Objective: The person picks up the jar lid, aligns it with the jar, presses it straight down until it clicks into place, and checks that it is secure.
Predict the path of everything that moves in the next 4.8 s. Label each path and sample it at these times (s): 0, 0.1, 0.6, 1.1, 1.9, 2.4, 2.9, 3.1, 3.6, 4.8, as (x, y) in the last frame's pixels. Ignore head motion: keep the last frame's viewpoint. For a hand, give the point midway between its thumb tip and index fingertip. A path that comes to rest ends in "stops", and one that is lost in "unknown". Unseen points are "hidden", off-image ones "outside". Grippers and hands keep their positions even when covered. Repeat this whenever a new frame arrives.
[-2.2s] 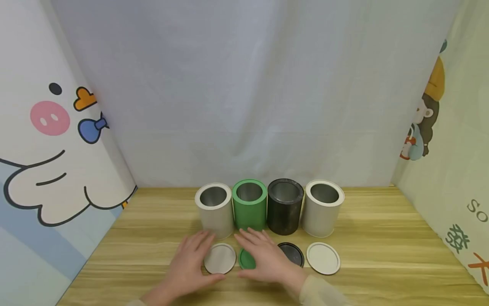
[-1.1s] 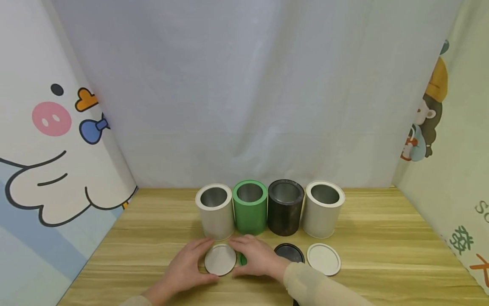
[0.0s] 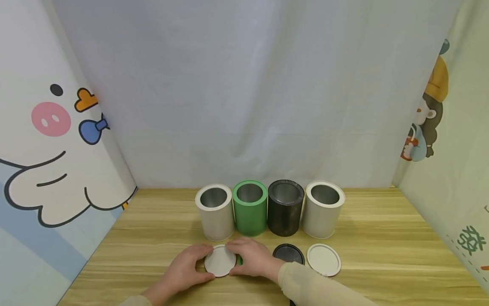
round beige lid: (220, 261) (220, 261) (221, 260) (224, 258) (231, 250) (233, 244) (231, 232) (229, 226) (223, 211) (213, 195)
left hand: (214, 255) (214, 255) (215, 254) (216, 253) (221, 246) (223, 240) (221, 229) (219, 225) (214, 212) (206, 194)
right hand: (226, 253) (226, 253) (227, 252) (230, 250) (236, 243) (240, 237) (238, 226) (238, 221) (232, 208) (222, 192)

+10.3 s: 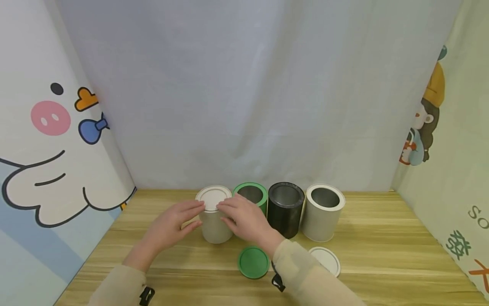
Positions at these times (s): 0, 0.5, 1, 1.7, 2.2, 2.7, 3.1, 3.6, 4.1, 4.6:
left hand: (204, 211) (205, 213) (204, 213) (206, 212) (205, 212) (205, 213) (208, 215) (228, 227) (242, 243) (243, 248)
right hand: (218, 209) (219, 211) (219, 210) (220, 210) (220, 211) (223, 216) (236, 222) (251, 229) (258, 240) (261, 246)

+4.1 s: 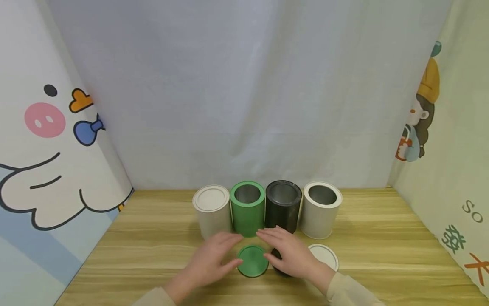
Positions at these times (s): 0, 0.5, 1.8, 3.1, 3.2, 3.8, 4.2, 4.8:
round green lid: (252, 261) (252, 261) (252, 261) (252, 265) (252, 265) (253, 259) (253, 251) (255, 240)
left hand: (240, 242) (242, 247) (244, 253) (244, 258) (244, 258) (244, 252) (243, 245) (244, 235)
right hand: (257, 238) (260, 245) (257, 253) (254, 256) (255, 257) (256, 252) (257, 245) (260, 234)

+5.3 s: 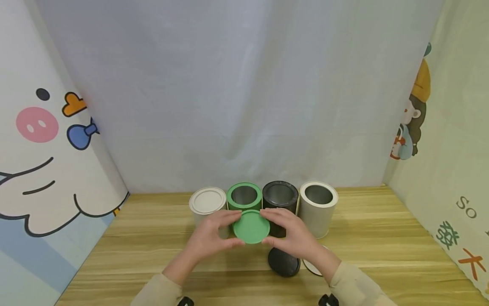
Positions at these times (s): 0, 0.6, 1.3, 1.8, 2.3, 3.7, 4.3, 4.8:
round green lid: (251, 227) (250, 215) (246, 197) stops
left hand: (240, 224) (239, 214) (236, 197) (236, 192) (237, 192) (237, 197) (236, 194) (236, 193)
right hand: (258, 223) (257, 213) (254, 194) (252, 189) (251, 190) (251, 192) stops

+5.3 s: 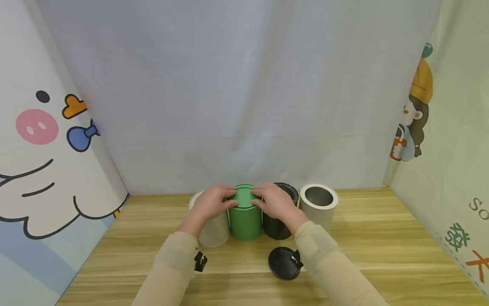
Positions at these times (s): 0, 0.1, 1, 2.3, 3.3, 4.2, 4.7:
left hand: (236, 195) (236, 195) (236, 196) (236, 196) (238, 201) (239, 211) (239, 210)
right hand: (247, 195) (247, 195) (247, 197) (247, 196) (250, 201) (248, 208) (248, 208)

